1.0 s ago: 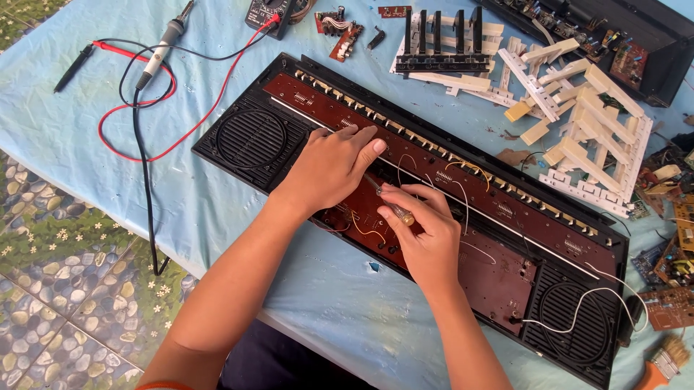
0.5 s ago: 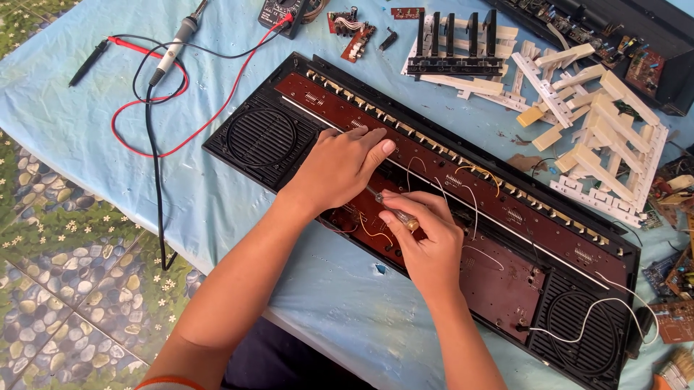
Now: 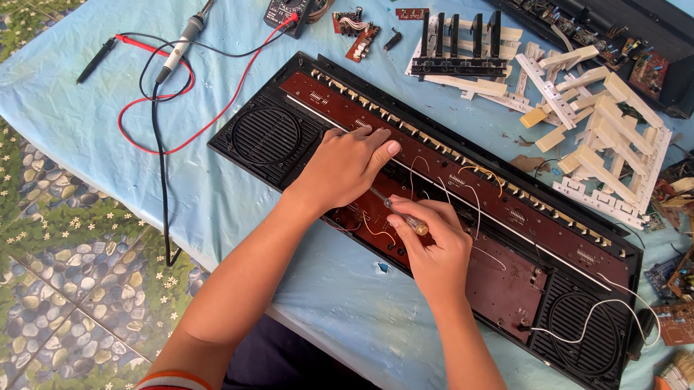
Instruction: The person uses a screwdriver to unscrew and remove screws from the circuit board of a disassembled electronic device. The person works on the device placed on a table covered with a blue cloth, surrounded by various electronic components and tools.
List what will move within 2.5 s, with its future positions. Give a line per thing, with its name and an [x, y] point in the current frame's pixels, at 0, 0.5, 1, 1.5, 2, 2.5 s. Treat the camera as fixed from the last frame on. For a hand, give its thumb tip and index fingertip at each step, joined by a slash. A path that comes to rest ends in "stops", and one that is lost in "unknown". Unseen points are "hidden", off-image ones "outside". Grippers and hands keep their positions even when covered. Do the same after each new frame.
screwdriver with clear yellowish handle: [402, 213] [398, 216] [401, 224] [395, 224] [391, 225] [397, 225]
left hand: [394, 144]/[388, 137] [394, 145]/[388, 138] [395, 146]/[388, 139] [394, 147]/[388, 140] [395, 148]/[388, 140] [397, 150]/[384, 152]
right hand: [389, 214]/[395, 205] [384, 217]/[390, 207] [391, 224]/[396, 215] [382, 224]/[386, 214] [378, 225]/[382, 215] [391, 227]/[392, 217]

